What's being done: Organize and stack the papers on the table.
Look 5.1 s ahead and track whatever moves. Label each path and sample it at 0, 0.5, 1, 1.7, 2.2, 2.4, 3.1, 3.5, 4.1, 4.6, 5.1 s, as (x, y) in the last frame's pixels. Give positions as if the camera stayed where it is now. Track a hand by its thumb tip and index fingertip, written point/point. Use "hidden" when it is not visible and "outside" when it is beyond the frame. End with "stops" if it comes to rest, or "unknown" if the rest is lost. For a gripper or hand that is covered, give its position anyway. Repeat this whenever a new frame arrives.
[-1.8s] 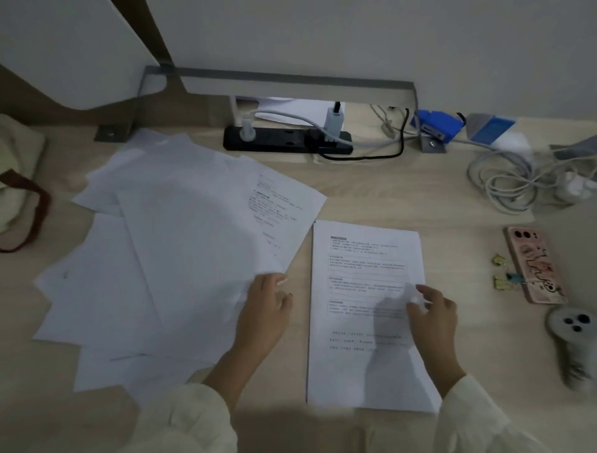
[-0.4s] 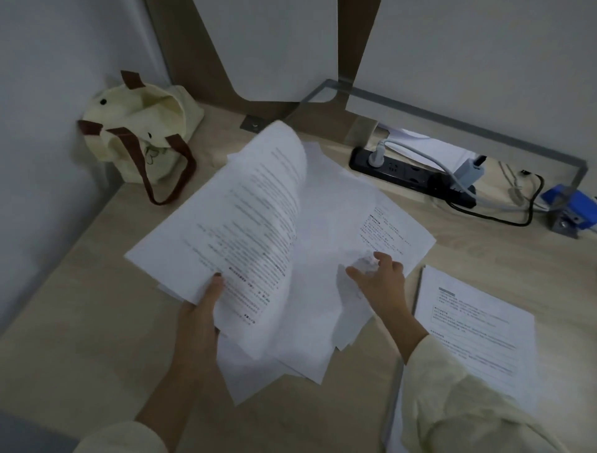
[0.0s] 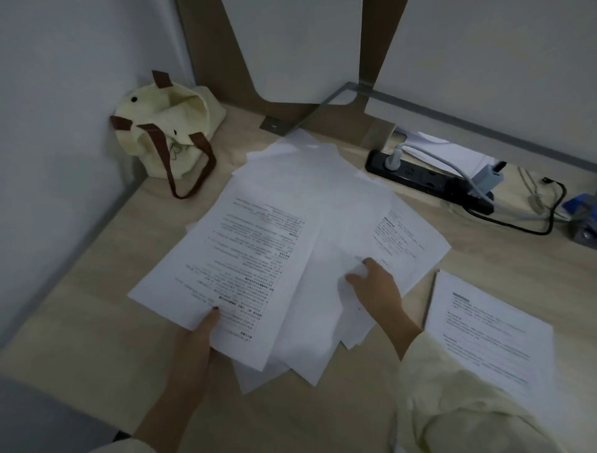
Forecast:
densely printed paper sheet: (235, 273) (274, 267) (265, 296) (258, 289) (300, 351) (305, 347) (274, 216) (249, 114) (204, 216) (188, 213) (191, 234)
paper sheet with boxed text: (322, 280) (440, 159) (340, 279) (328, 255) (320, 262) (317, 260) (282, 291) (267, 243) (242, 316) (242, 302) (212, 266)
paper sheet with boxed text: (216, 245) (216, 245) (216, 245) (216, 245) (216, 245) (216, 245) hidden hidden (313, 258) (414, 204) (312, 269)
left hand: (219, 304)/(220, 292) (262, 297)/(265, 280) (280, 318)/(286, 303) (306, 340)/(291, 302) (286, 299)/(281, 275) (284, 292)/(276, 281) (234, 232)/(234, 234) (231, 242)/(234, 226) (200, 302)/(202, 289) (205, 290)/(202, 276) (254, 289)/(259, 277)
right hand: (349, 270)/(359, 265) (477, 232)/(473, 227) (308, 324)/(306, 309) (308, 299)/(295, 296) (294, 298)/(282, 284) (338, 296)/(326, 288) (314, 234)/(315, 230) (323, 216)/(315, 204) (321, 290)/(324, 296) (437, 261)/(437, 260) (299, 319)/(289, 323)

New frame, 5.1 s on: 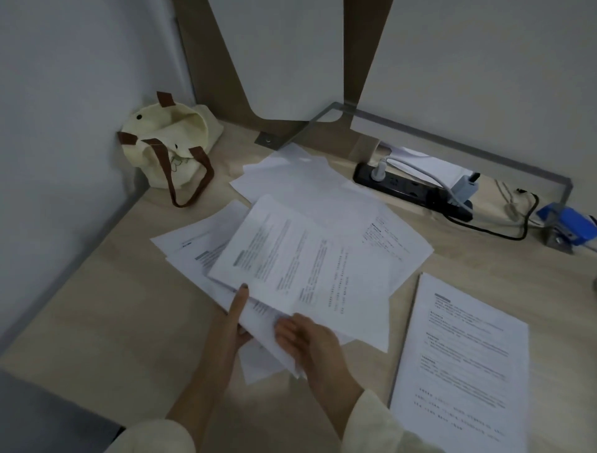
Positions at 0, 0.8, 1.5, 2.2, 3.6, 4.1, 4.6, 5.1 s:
stack of printed papers: (462, 366) (462, 366) (462, 366) (462, 366) (462, 366) (462, 366) (482, 396) (467, 361)
paper sheet with boxed text: (303, 271) (211, 303) (198, 307) (271, 316) (303, 248) (402, 327) (468, 388) (468, 375)
densely printed paper sheet: (321, 319) (321, 319) (296, 288) hidden hidden hidden hidden hidden
left hand: (249, 286)/(253, 277) (192, 318)/(189, 305) (164, 329)/(178, 318) (230, 301)/(234, 284) (245, 269)/(254, 245) (350, 298)/(357, 298) (415, 357)/(412, 342) (351, 275)/(341, 243)
right hand: (290, 315)/(281, 319) (327, 305)/(348, 292) (348, 321)/(337, 317) (337, 332)/(329, 337) (349, 284)/(343, 262) (452, 350)/(441, 338) (519, 419)/(523, 405) (484, 351)/(485, 331)

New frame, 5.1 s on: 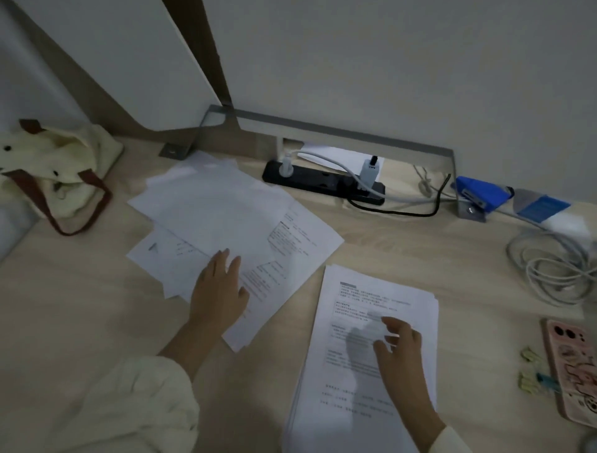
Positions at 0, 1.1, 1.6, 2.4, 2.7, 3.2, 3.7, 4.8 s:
paper sheet with boxed text: (210, 217) (223, 258) (235, 271) (188, 291) (196, 292) (170, 302) (148, 319) (73, 264)
densely printed paper sheet: (280, 257) (280, 257) (280, 257) (280, 257) (280, 257) (264, 263) (251, 180) (104, 347)
paper sheet with boxed text: (154, 257) (154, 257) (154, 257) (154, 257) (154, 257) (154, 257) (154, 257) (224, 259)
left hand: (247, 281)/(236, 248) (194, 314)/(208, 308) (158, 315)/(171, 310) (141, 320)/(156, 315) (152, 323)/(158, 317) (114, 341)/(119, 326) (94, 358)/(102, 339) (49, 364)/(53, 351)
right hand: (377, 338)/(382, 317) (260, 286)/(271, 272) (289, 293)/(308, 261) (201, 351)/(177, 348) (172, 353)/(172, 339) (268, 296)/(268, 294) (282, 219)/(271, 214) (252, 267)/(274, 259)

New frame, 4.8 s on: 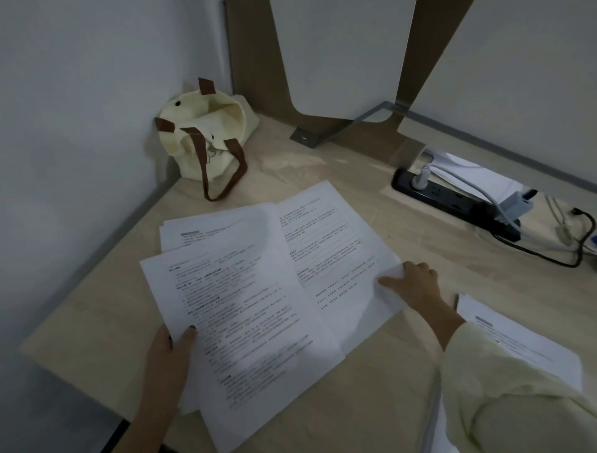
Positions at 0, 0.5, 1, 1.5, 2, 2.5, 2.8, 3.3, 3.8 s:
stack of printed papers: (518, 346) (518, 346) (518, 346) (518, 346) (518, 346) (518, 346) (518, 346) outside outside
paper sheet with boxed text: (210, 229) (237, 231) (286, 203) (468, 65) hidden hidden hidden hidden hidden
densely printed paper sheet: (243, 322) (270, 340) (258, 226) hidden hidden hidden hidden hidden hidden
paper sheet with boxed text: (336, 257) (370, 250) (309, 319) (393, 218) (417, 275) (457, 345) (576, 441) (552, 449) hidden
left hand: (193, 325)/(189, 312) (221, 324)/(217, 307) (271, 314)/(275, 285) (327, 259)/(331, 222) (347, 279)/(356, 256) (399, 305)/(399, 302) (478, 370)/(473, 383) (488, 395)/(475, 369) (490, 396)/(453, 374)
right hand: (382, 275)/(400, 272) (428, 285)/(423, 274) (371, 332)/(382, 316) (465, 267)/(455, 242) (471, 312)/(467, 288) (511, 362)/(499, 348) outside/(588, 443) outside outside/(571, 451)

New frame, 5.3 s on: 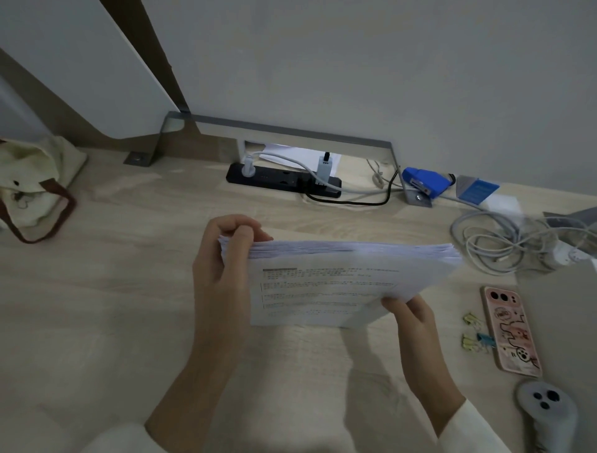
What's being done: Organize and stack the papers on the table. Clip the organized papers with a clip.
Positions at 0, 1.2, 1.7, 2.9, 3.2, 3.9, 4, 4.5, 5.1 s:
stack of printed papers: (331, 283) (331, 285) (336, 278) (314, 302) (299, 269) (341, 288) (337, 293) (336, 320) (330, 351)
left hand: (253, 235)/(263, 235) (350, 262)/(339, 265) (243, 272)/(242, 260) (248, 282)/(254, 273) (241, 245)/(241, 227) (262, 298)/(262, 271) (263, 302)/(262, 272) (288, 292)/(288, 287) (305, 317)/(302, 314)
right hand: (383, 298)/(373, 286) (379, 314)/(376, 302) (419, 309)/(406, 297) (357, 330)/(354, 306) (364, 347)/(357, 323) (379, 309)/(376, 311) (378, 313)/(376, 312) (398, 321)/(390, 308) (461, 333)/(477, 314)

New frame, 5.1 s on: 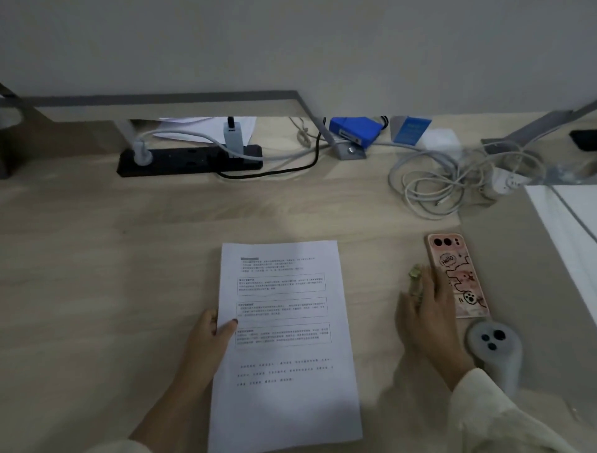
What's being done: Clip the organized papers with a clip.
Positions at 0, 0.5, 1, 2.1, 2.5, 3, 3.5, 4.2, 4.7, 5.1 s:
stack of printed papers: (284, 338) (248, 343) (224, 343) (207, 322) (207, 322) (207, 322) (200, 316) (194, 305) (196, 297) (197, 298)
yellow binder clip: (416, 274) (352, 264) (293, 256) (168, 277) (170, 268) (176, 275) (175, 273) (156, 244) (157, 254) (153, 255)
yellow binder clip: (416, 297) (354, 286) (294, 275) stops
left hand: (237, 319)/(235, 315) (193, 329)/(190, 326) (165, 331)/(151, 326) (171, 273)/(173, 279) (154, 271)/(138, 270) (152, 274)/(145, 274) (157, 263)/(151, 269) (151, 264)/(155, 261) (151, 265)/(156, 262) (152, 265)/(155, 266)
right hand: (408, 292)/(422, 268) (315, 277)/(323, 254) (303, 254)/(311, 257) (177, 266)/(183, 288) (178, 260)/(186, 283) (182, 266)/(190, 286) (182, 267)/(190, 286) (153, 234)/(170, 244) (152, 244)/(164, 252) (147, 247)/(155, 254)

